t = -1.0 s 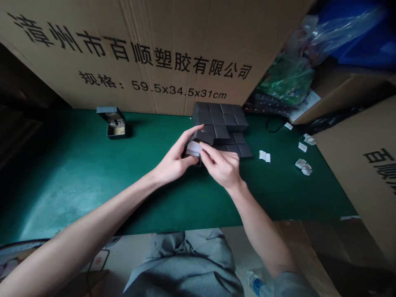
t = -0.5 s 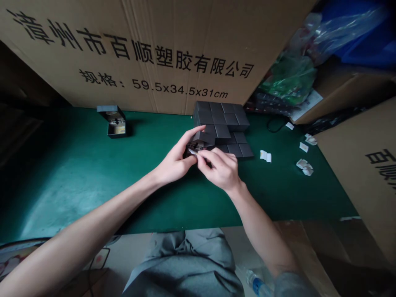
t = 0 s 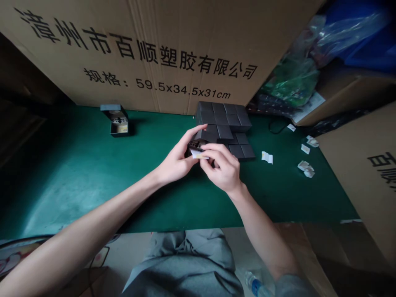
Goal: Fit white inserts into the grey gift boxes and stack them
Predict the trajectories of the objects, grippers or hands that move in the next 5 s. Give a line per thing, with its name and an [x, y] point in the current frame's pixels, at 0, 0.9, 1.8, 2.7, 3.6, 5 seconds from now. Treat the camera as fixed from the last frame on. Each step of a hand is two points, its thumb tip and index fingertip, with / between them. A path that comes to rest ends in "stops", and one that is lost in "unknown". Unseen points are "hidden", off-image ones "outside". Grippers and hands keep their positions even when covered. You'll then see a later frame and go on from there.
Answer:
left hand: [202, 157]/[209, 126] [200, 158]/[210, 129] [197, 158]/[212, 130] [194, 158]/[212, 131] [196, 152]/[201, 126] [192, 155]/[204, 133]
right hand: [204, 155]/[200, 156] [203, 154]/[198, 150] [206, 153]/[198, 149] [204, 155]/[196, 150] [211, 153]/[208, 147] [197, 156]/[193, 144]

